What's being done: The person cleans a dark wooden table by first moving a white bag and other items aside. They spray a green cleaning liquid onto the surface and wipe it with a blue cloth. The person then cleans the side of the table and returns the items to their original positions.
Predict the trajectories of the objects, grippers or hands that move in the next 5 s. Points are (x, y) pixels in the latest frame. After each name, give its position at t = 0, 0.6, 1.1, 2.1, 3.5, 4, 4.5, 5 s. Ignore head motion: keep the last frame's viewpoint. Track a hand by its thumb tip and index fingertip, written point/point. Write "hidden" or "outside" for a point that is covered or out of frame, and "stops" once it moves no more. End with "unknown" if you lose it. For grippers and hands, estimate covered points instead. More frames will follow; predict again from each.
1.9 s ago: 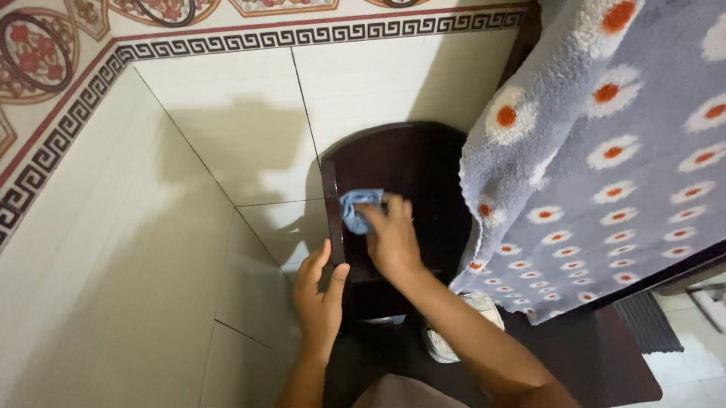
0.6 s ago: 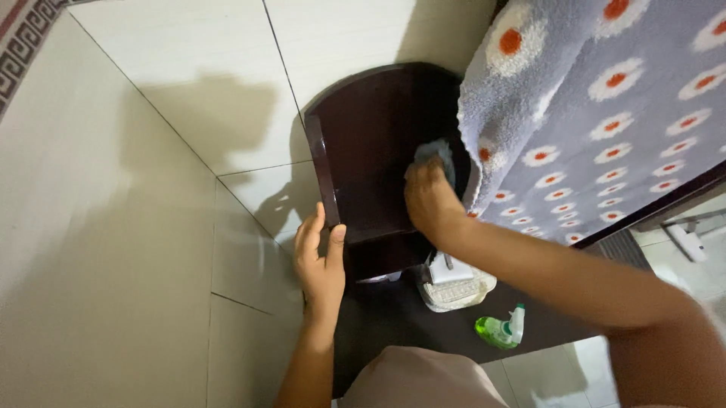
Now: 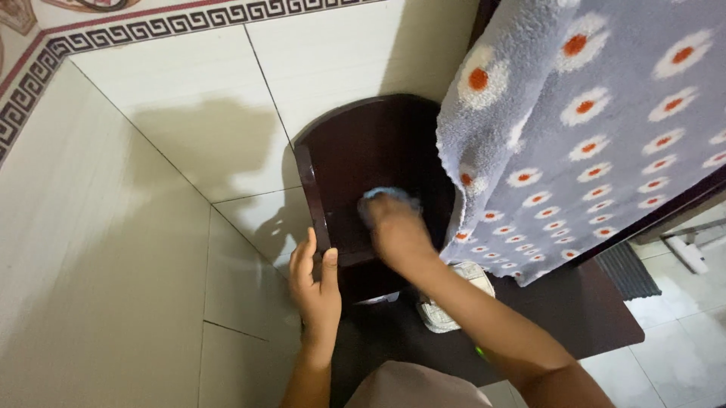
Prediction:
blue cloth: (388, 204) (364, 229) (388, 205) (326, 223) (346, 201) (329, 176) (318, 236) (388, 205)
left hand: (334, 249)/(310, 226) (338, 251)/(314, 228) (338, 250)/(317, 226) (260, 262)/(251, 247) (328, 251)/(322, 239) (286, 262)/(286, 249) (247, 271)/(249, 258) (323, 264)/(313, 246)
right hand: (373, 214)/(368, 206) (362, 242)/(348, 228) (381, 214)/(376, 206) (334, 257)/(314, 230) (344, 212)/(341, 196) (335, 215)/(333, 180) (322, 282)/(324, 272) (388, 235)/(366, 219)

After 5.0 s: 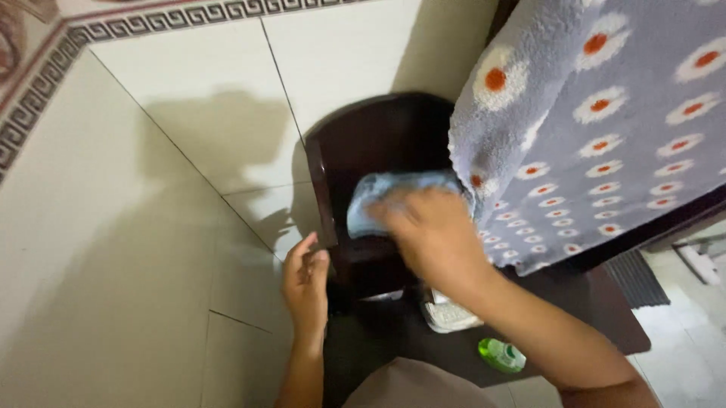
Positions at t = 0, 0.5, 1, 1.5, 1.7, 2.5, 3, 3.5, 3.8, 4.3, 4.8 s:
blue cloth: (391, 199) (368, 213) (364, 209) (394, 171) (385, 110) (340, 190) (335, 140) (391, 122) (385, 195) (397, 134) (390, 187)
left hand: (325, 257)/(315, 238) (342, 256)/(326, 239) (341, 255)/(327, 237) (341, 256)/(327, 238) (341, 258)/(327, 240) (339, 253)/(324, 236) (338, 255)/(323, 239) (338, 256)/(323, 241) (338, 255)/(323, 242) stops
right hand: (391, 230)/(369, 213) (363, 231)/(372, 196) (373, 219)/(380, 196) (394, 189)/(421, 153) (380, 142)/(386, 134) (347, 202)/(352, 184) (355, 162)/(349, 135) (402, 146)/(394, 125) (370, 208)/(360, 201) (400, 154)/(389, 137) (400, 198)/(385, 186)

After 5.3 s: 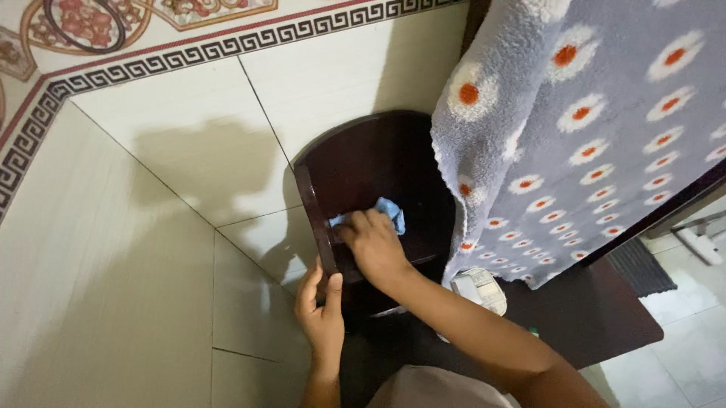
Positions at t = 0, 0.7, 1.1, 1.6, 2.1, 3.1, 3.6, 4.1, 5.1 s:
blue cloth: (378, 216) (387, 224) (428, 226) (437, 232) (387, 241) (399, 240) (364, 265) (369, 247) (357, 199)
right hand: (349, 241)/(344, 230) (354, 241)/(353, 235) (384, 224)/(386, 227) (398, 226)/(404, 234) (383, 225)/(382, 222) (355, 236)/(352, 237) (372, 266)/(368, 262) (367, 265)/(355, 242) (371, 215)/(359, 202)

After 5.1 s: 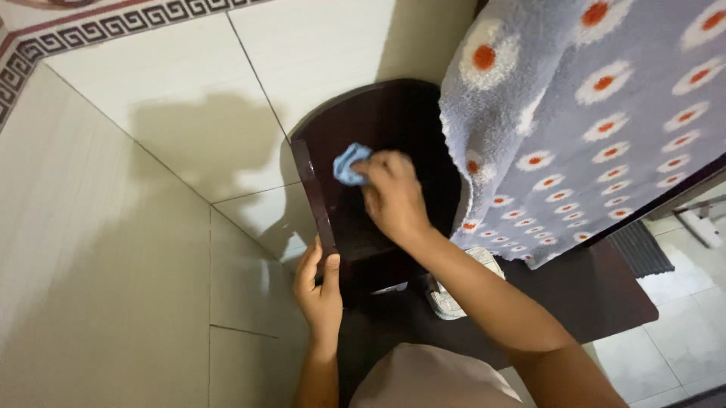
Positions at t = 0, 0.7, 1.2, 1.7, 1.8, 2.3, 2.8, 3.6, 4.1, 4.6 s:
blue cloth: (354, 165) (393, 101) (383, 186) (390, 225) (404, 208) (424, 186) (444, 250) (472, 341) (484, 351) outside
green spray bottle: (509, 321) (509, 321) (509, 321) (509, 321) (509, 321) (509, 321) (509, 321) (509, 321) (509, 321) (623, 398)
left hand: (337, 255)/(320, 239) (336, 255)/(322, 238) (336, 251)/(320, 235) (337, 253)/(320, 237) (337, 252)/(320, 235) (335, 251)/(317, 233) (336, 248)/(318, 234) (475, 340)/(461, 331) (485, 366)/(477, 337) outside/(493, 406)
right hand: (368, 183)/(355, 169) (393, 124)/(389, 105) (389, 190)/(385, 187) (355, 232)/(358, 225) (368, 214)/(368, 210) (393, 186)/(394, 192) (396, 305)/(402, 312) (498, 318)/(488, 302) (542, 297)/(526, 266) (528, 295)/(522, 277)

